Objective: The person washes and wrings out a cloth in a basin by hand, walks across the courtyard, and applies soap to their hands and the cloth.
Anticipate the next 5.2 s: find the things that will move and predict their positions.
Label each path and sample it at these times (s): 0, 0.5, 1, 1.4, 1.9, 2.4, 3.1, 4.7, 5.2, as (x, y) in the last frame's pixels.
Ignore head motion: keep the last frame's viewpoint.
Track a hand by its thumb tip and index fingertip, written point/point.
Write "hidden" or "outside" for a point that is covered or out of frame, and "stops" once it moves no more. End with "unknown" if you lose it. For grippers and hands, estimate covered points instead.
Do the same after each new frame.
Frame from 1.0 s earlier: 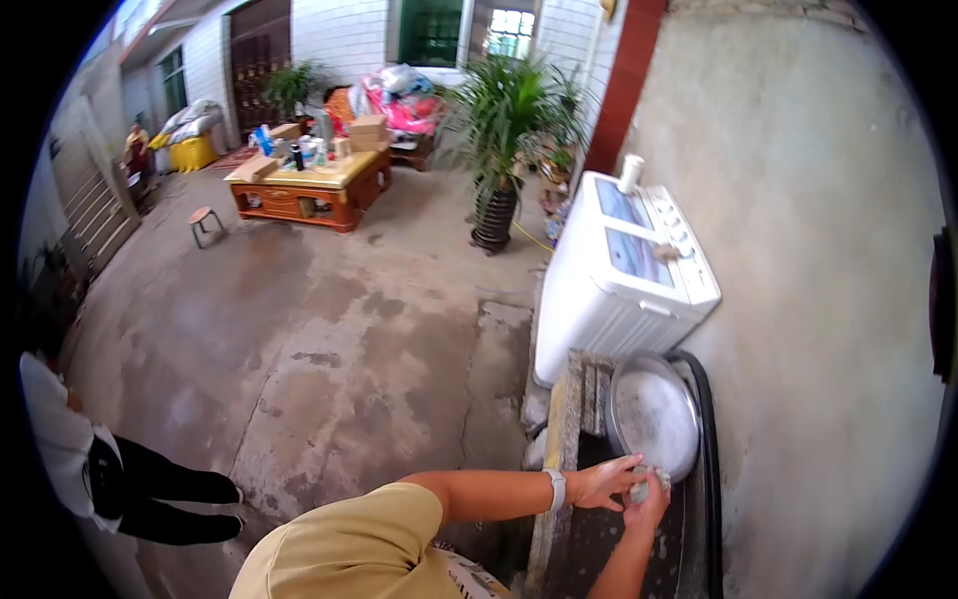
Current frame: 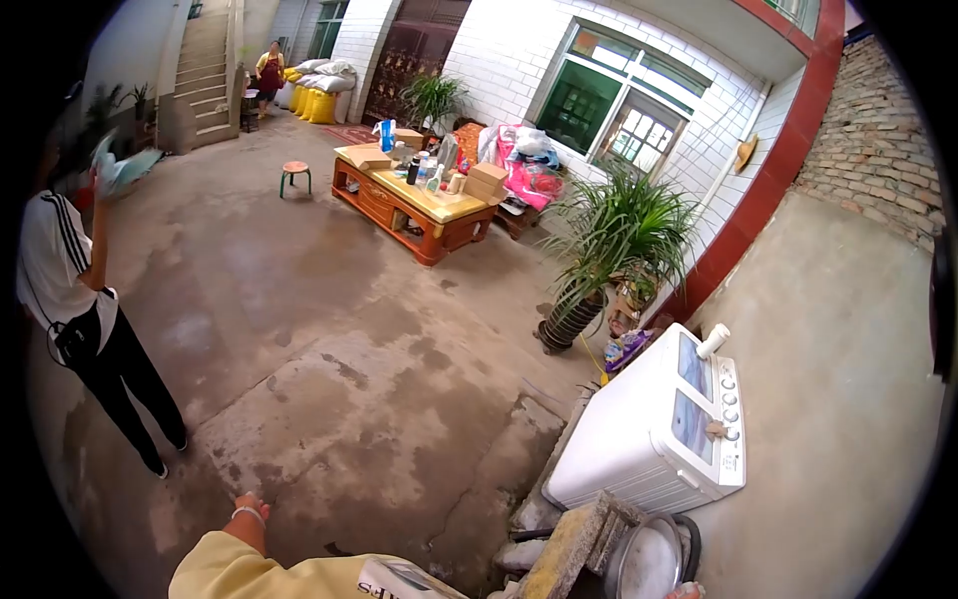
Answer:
small grey-white wet cloth: hidden hidden hidden hidden (660, 551) (653, 556) hidden hidden (498, 479)

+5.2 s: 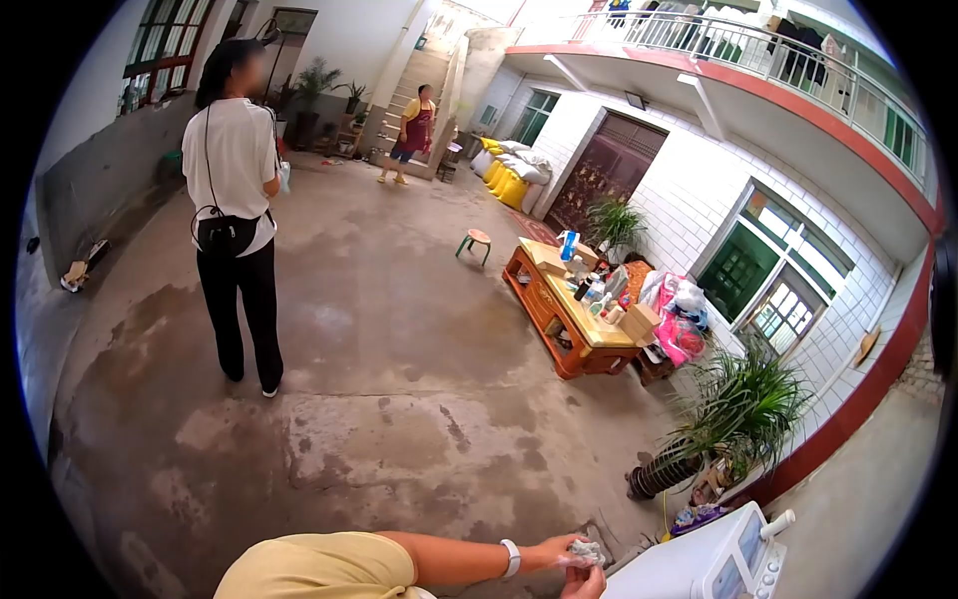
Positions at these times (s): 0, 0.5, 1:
small grey-white wet cloth: (582, 554) (576, 552) outside
left hand: (590, 555)/(590, 542) (587, 541)/(585, 549) outside
right hand: (594, 565)/(591, 557) (580, 568)/(585, 562) outside

